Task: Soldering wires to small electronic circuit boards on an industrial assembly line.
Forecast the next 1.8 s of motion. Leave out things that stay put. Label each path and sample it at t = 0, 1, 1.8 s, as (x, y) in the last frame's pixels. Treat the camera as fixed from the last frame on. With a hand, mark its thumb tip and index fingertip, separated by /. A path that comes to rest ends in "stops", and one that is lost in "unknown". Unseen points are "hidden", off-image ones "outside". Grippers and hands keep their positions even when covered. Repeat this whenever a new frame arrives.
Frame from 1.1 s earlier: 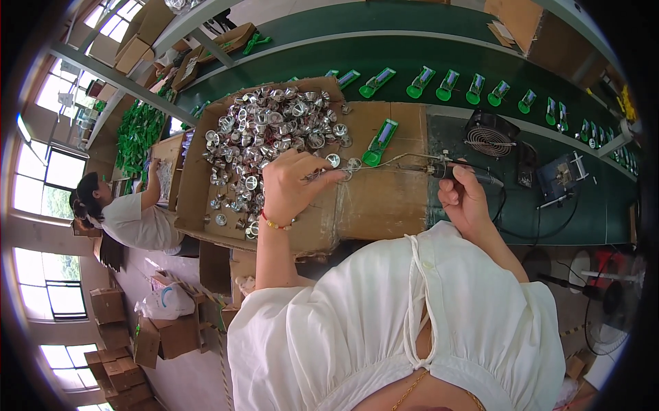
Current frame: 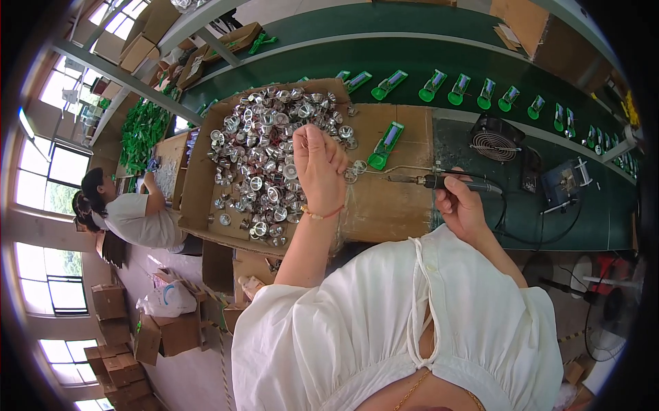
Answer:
soldering iron with black handle: (438, 182) (439, 178) (447, 166)
left hand: (311, 127)/(321, 132) (282, 135)/(293, 141) (281, 141)/(292, 149)
right hand: (450, 176)/(447, 176) (450, 173)/(449, 173) (459, 163)/(456, 163)

